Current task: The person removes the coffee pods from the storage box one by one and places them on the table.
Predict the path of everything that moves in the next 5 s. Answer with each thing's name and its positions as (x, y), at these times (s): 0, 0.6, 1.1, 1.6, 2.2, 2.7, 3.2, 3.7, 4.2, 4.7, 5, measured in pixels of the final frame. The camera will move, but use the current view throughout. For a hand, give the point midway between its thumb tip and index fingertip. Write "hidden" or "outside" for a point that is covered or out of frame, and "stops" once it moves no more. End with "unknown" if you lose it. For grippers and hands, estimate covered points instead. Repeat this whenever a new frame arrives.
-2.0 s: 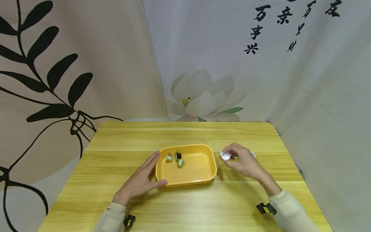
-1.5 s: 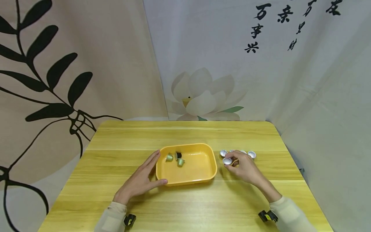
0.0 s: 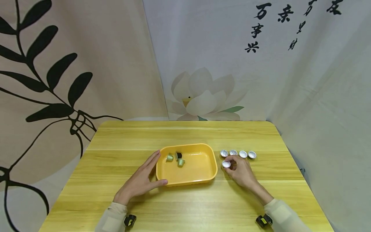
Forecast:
right hand: (221, 165) (220, 164) (220, 164) (220, 164) (222, 157) (212, 154) (200, 152) (185, 153) (178, 156) (175, 160) (175, 162)

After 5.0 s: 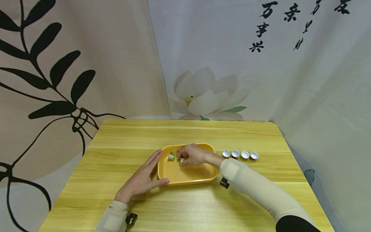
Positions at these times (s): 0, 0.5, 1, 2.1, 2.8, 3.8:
green coffee pod with silver lid: (182, 160) (184, 164) (185, 158) (193, 153) (208, 154) (229, 155)
right hand: (176, 162) (180, 164) (181, 159) (186, 155) (199, 155) (222, 156)

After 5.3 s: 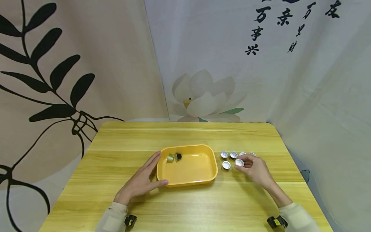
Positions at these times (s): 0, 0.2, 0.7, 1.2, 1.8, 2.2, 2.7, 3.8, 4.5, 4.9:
right hand: (233, 163) (232, 164) (231, 166) (230, 166) (230, 165) (229, 165) (229, 165) (231, 157) (206, 153) (192, 155)

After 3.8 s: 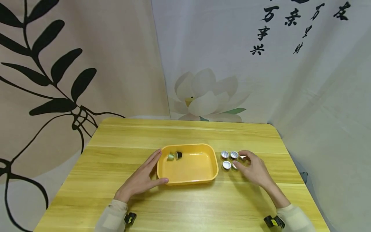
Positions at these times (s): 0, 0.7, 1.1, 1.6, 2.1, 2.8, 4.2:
black coffee pod with silver lid: (179, 155) (179, 155) (179, 155) (179, 155) (179, 155) (179, 155) (184, 162)
right hand: (232, 157) (208, 152) (194, 154) (183, 153) (178, 155) (173, 157) (177, 167)

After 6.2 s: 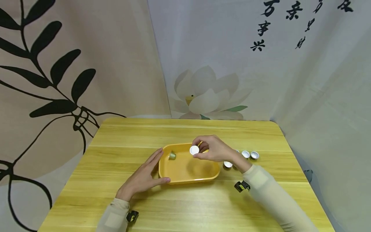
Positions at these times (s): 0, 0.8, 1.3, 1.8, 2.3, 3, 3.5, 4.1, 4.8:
black coffee pod with silver lid: (194, 150) (209, 145) (221, 141) (231, 138) (243, 143) (250, 157) (250, 163) (248, 166) (248, 165)
right hand: (189, 153) (204, 147) (215, 143) (226, 139) (238, 144) (245, 158) (244, 164) (242, 167) (242, 166)

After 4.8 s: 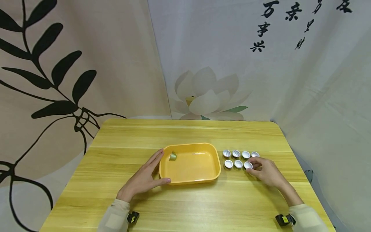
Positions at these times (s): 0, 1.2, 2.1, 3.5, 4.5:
right hand: (242, 167) (243, 153) (206, 151) (177, 158) (171, 159)

